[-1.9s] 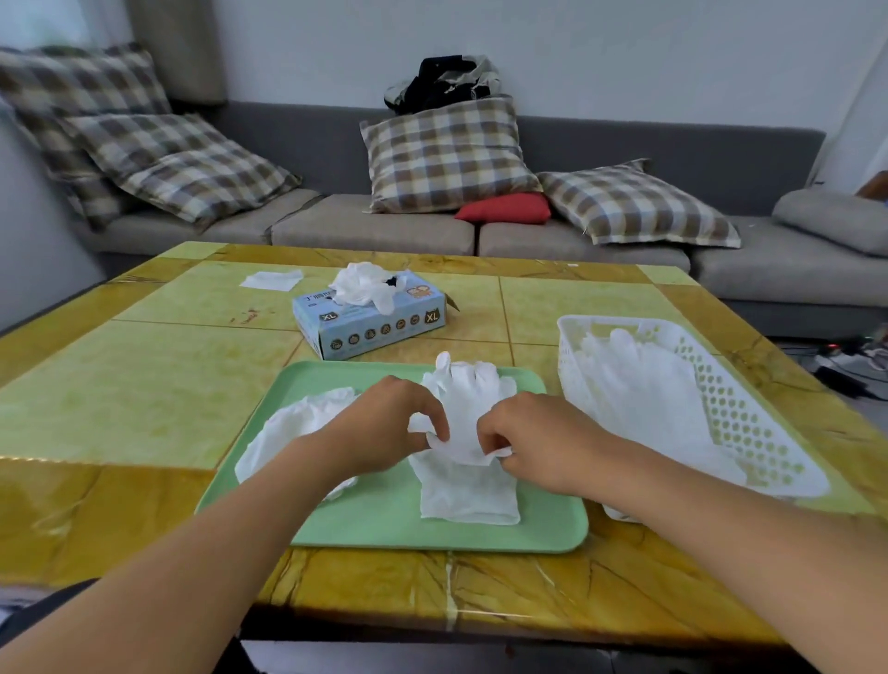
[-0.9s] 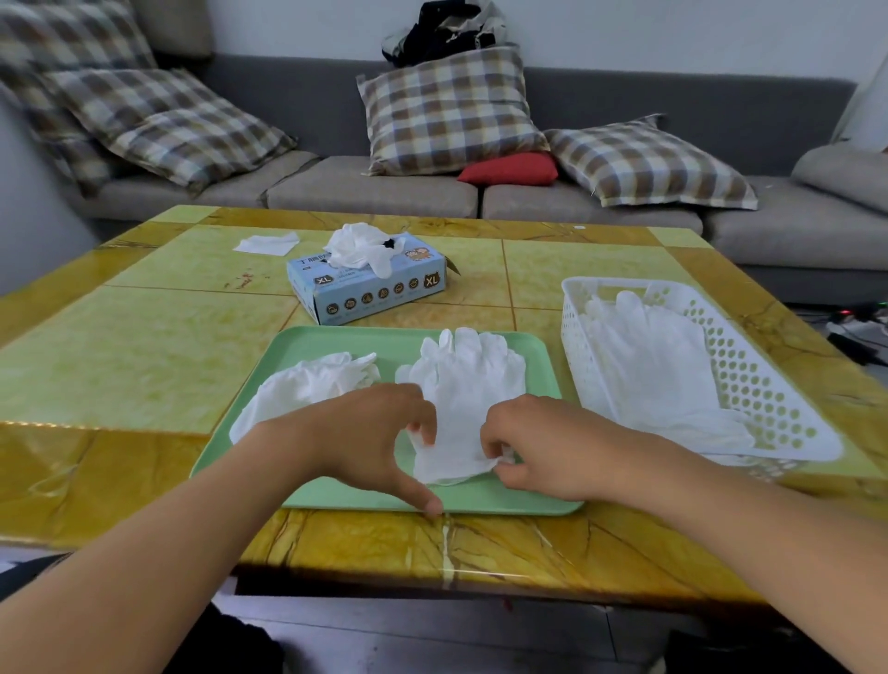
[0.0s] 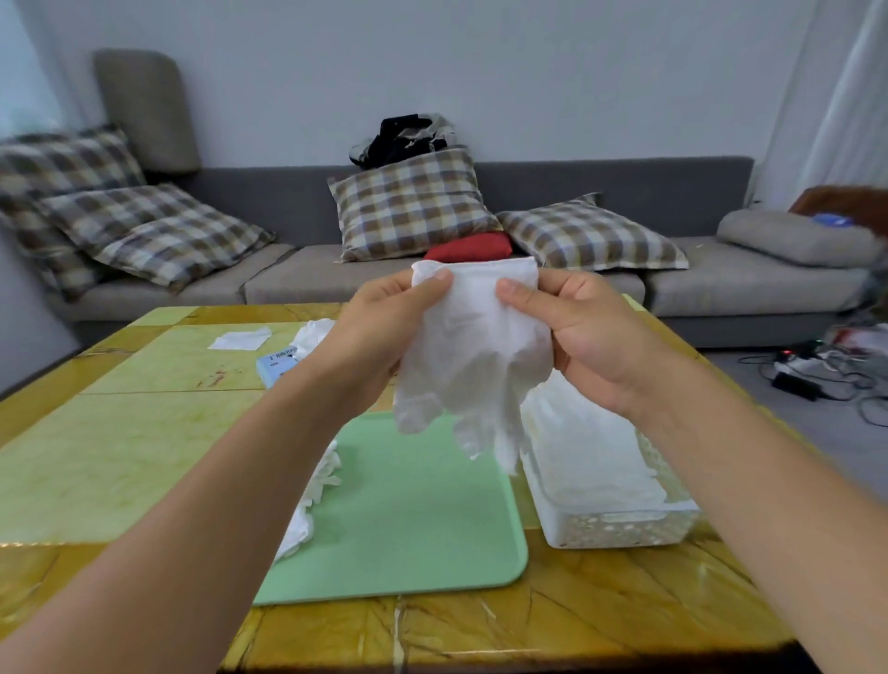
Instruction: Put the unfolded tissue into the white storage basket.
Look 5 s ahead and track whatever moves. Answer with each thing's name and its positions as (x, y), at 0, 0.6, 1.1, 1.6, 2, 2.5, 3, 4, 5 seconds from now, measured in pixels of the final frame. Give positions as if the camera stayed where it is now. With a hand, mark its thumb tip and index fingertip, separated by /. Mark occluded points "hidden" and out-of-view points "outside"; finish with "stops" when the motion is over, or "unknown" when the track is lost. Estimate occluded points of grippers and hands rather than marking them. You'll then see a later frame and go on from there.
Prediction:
pair of white disposable gloves: (475, 350) (656, 385) (634, 254) (616, 412) (605, 396) (611, 429) (613, 431) (610, 442) (487, 447)
left hand: (446, 274)/(469, 294) (600, 263)/(604, 290) (589, 246)/(559, 275) (601, 469)/(579, 464) (586, 434)/(555, 452) (557, 421)/(562, 424) (604, 469)/(557, 432) (608, 473)/(574, 403) (256, 440)/(267, 426)
right hand: (503, 289)/(485, 289) (645, 279)/(621, 279) (642, 249)/(633, 245) (644, 473)/(628, 471) (581, 443)/(582, 446) (607, 466)/(640, 472) (591, 394)/(571, 342) (607, 486)/(564, 398) (296, 521)/(289, 466)

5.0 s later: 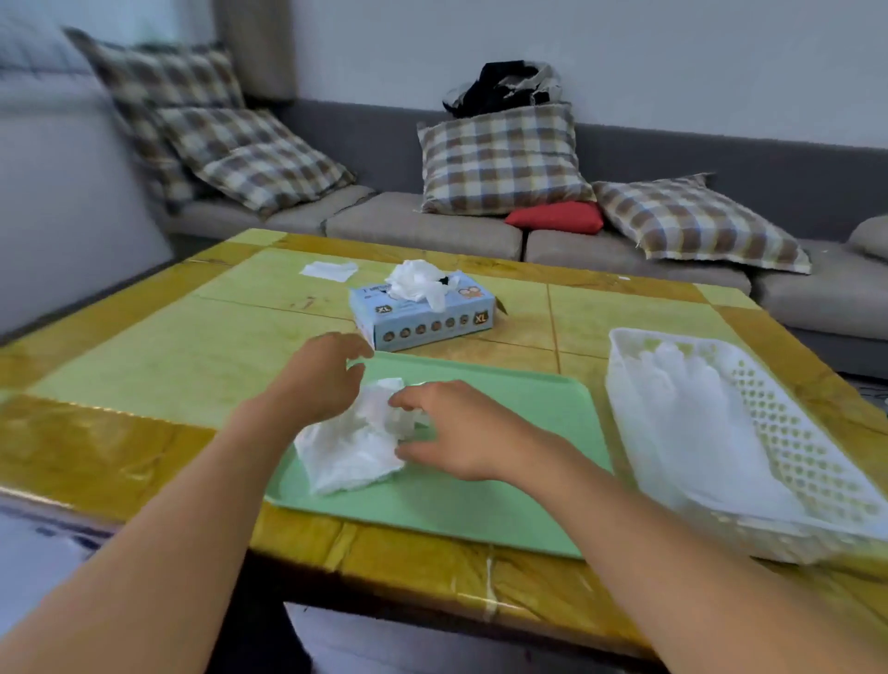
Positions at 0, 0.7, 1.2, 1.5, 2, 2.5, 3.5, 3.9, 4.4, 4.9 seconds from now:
white disposable glove: (358, 434) (404, 420) (435, 415) (418, 436) (534, 361) (543, 380) (528, 418) (555, 302) (532, 433) (533, 452)
white disposable glove: hidden hidden (319, 424) (319, 424) (411, 430) (370, 404) stops
left hand: (359, 365)/(368, 354) (384, 411)/(362, 384) (366, 392)/(403, 365) (333, 372)/(368, 377) (420, 439)/(421, 405) (554, 410)/(549, 353) (499, 362)/(532, 352) (512, 271)/(536, 267) (482, 464)/(508, 470) (509, 500)/(514, 486)
right hand: (397, 450)/(391, 397) (432, 388)/(426, 404) (461, 448)/(452, 429) (460, 481)/(466, 470) (532, 348)/(518, 347) (526, 355)/(516, 356) (540, 382)/(523, 383) (567, 283)/(561, 274) (551, 480)/(541, 482) (526, 488)/(538, 446)

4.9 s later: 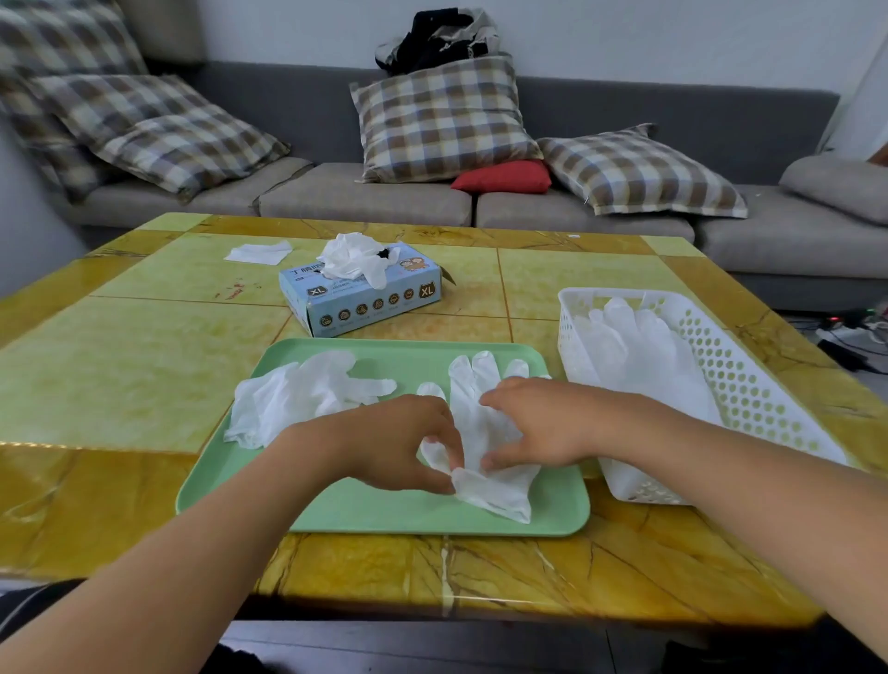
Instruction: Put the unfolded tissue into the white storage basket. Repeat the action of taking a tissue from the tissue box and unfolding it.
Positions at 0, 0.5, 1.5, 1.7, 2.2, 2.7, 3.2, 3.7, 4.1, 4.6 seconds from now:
white disposable glove: (479, 434) (484, 467) stops
white disposable glove: (298, 393) (298, 393) (441, 328) (478, 341) (472, 317) (483, 354) (485, 342) (475, 383) (489, 299) (486, 376)
left hand: (461, 484)/(467, 468) (265, 356)/(301, 325) (346, 382)/(362, 298) (481, 334)/(476, 302) (474, 261)/(471, 277) (484, 275)/(482, 268) (450, 276)/(466, 278) (441, 325)/(449, 292) (452, 253)/(464, 208) (460, 421)/(467, 416)
right hand: (478, 469)/(490, 422) (352, 411)/(347, 383) (480, 274)/(466, 244) (483, 301)/(463, 266) (504, 276)/(487, 286) (522, 264)/(496, 282) (531, 259)/(498, 284) (507, 341)/(486, 345) (522, 235)/(510, 240) (500, 431)/(494, 435)

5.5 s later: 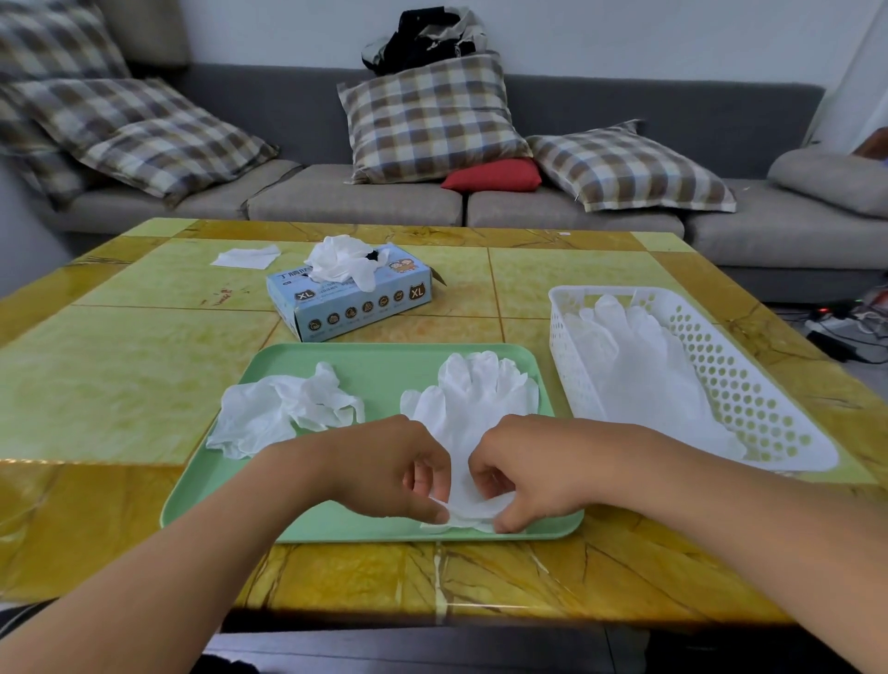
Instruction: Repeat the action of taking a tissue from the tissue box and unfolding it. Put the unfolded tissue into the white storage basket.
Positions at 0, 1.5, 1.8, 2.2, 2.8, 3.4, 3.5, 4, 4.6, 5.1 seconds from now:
white disposable glove: (469, 445) (744, 264) (716, 274) (733, 271) (702, 366) (676, 396) (679, 383) (672, 386) (669, 381) (677, 379)
white disposable glove: (469, 424) (670, 268) (671, 276) (690, 280) (665, 366) (654, 397) (654, 382) (655, 384) (652, 378) (661, 376)
left hand: (452, 515)/(443, 502) (743, 124)/(743, 129) (729, 145)/(719, 147) (684, 295)/(684, 289) (674, 450)/(671, 445) (633, 415)/(627, 361) (635, 418)/(630, 362) (647, 432)/(642, 367) (646, 435)/(652, 372) (645, 436)/(665, 369)
right hand: (495, 522)/(499, 499) (806, 141)/(768, 84) (754, 155)/(742, 136) (727, 306)/(725, 272) (704, 390)/(690, 390) (646, 394)/(630, 284) (662, 333)/(653, 275) (655, 346)/(662, 338) (677, 375)/(657, 317) (711, 314)/(677, 298)

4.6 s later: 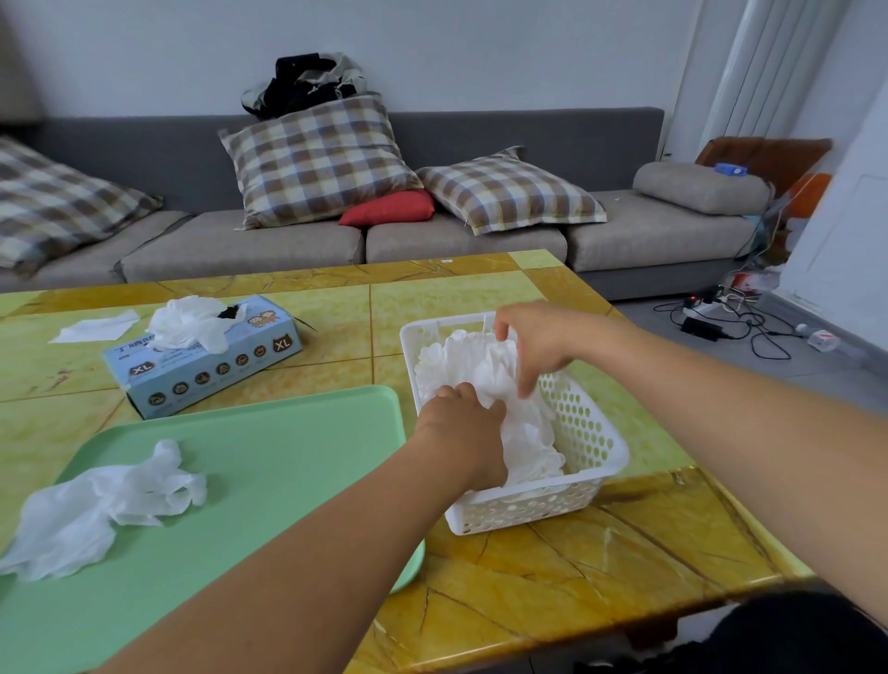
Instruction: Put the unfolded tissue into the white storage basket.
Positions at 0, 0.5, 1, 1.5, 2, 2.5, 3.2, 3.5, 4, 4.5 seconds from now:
white disposable glove: (506, 403) (515, 399) (508, 398) (497, 397) (469, 428) (453, 417) (430, 402) stops
white disposable glove: (504, 399) (512, 395) (505, 394) (493, 393) (471, 427) (458, 415) (438, 398) stops
white disposable glove: (104, 507) (104, 507) (104, 507) (104, 507) (104, 507) (104, 507) (143, 444) (140, 454) (148, 431) (231, 383)
left hand: (493, 459)/(499, 395) (492, 460)/(510, 389) (490, 460)/(507, 390) (504, 440)/(505, 397) (479, 462)/(458, 414) (123, 455)/(126, 409) (64, 462)/(74, 441) (98, 379)/(144, 408) (115, 377)/(141, 389) (106, 384)/(100, 374)
right hand: (514, 396)/(496, 341) (543, 332)/(516, 320) (510, 369)/(510, 359) (511, 393)/(512, 400) (491, 487)/(434, 376) (214, 431)/(215, 391) (229, 430)/(199, 427) (108, 438)/(124, 419) (156, 391)/(195, 369) (221, 313)/(221, 306)

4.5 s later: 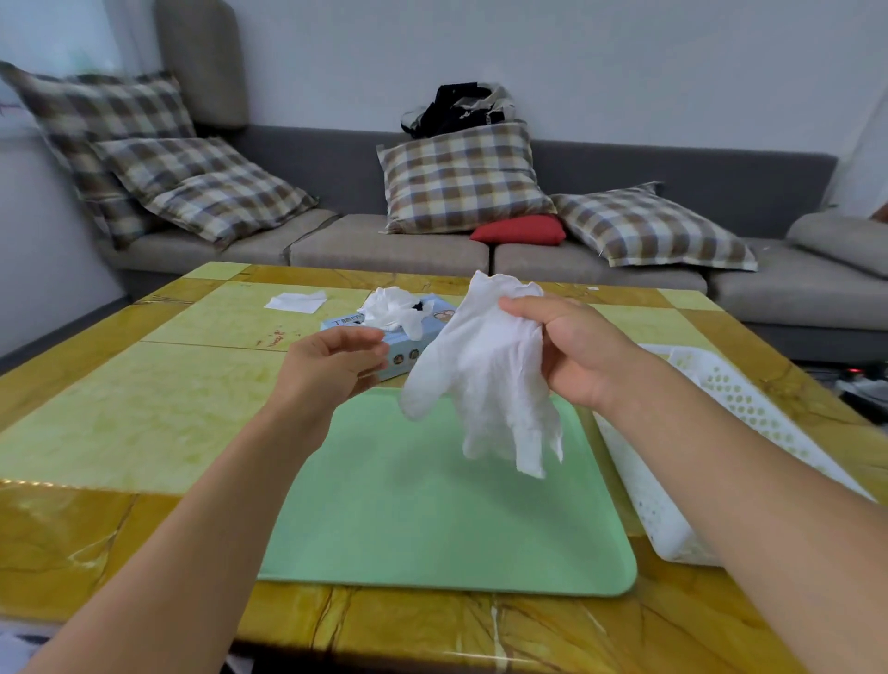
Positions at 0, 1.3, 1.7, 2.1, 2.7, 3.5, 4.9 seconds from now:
white disposable glove: (493, 368) (455, 299) (452, 451) (459, 480) (465, 490) (460, 488) (465, 482)
left hand: (384, 350)/(381, 341) (431, 258)/(447, 250) (426, 510)/(437, 510) (445, 470)/(431, 459) (439, 521)/(414, 448) (427, 523)/(414, 443) (388, 353)/(357, 313)
right hand: (496, 306)/(490, 301) (498, 264)/(496, 257) (484, 512)/(476, 512) (487, 459)/(484, 450) (420, 451)/(424, 399) (426, 446)/(416, 403) (406, 316)/(416, 308)

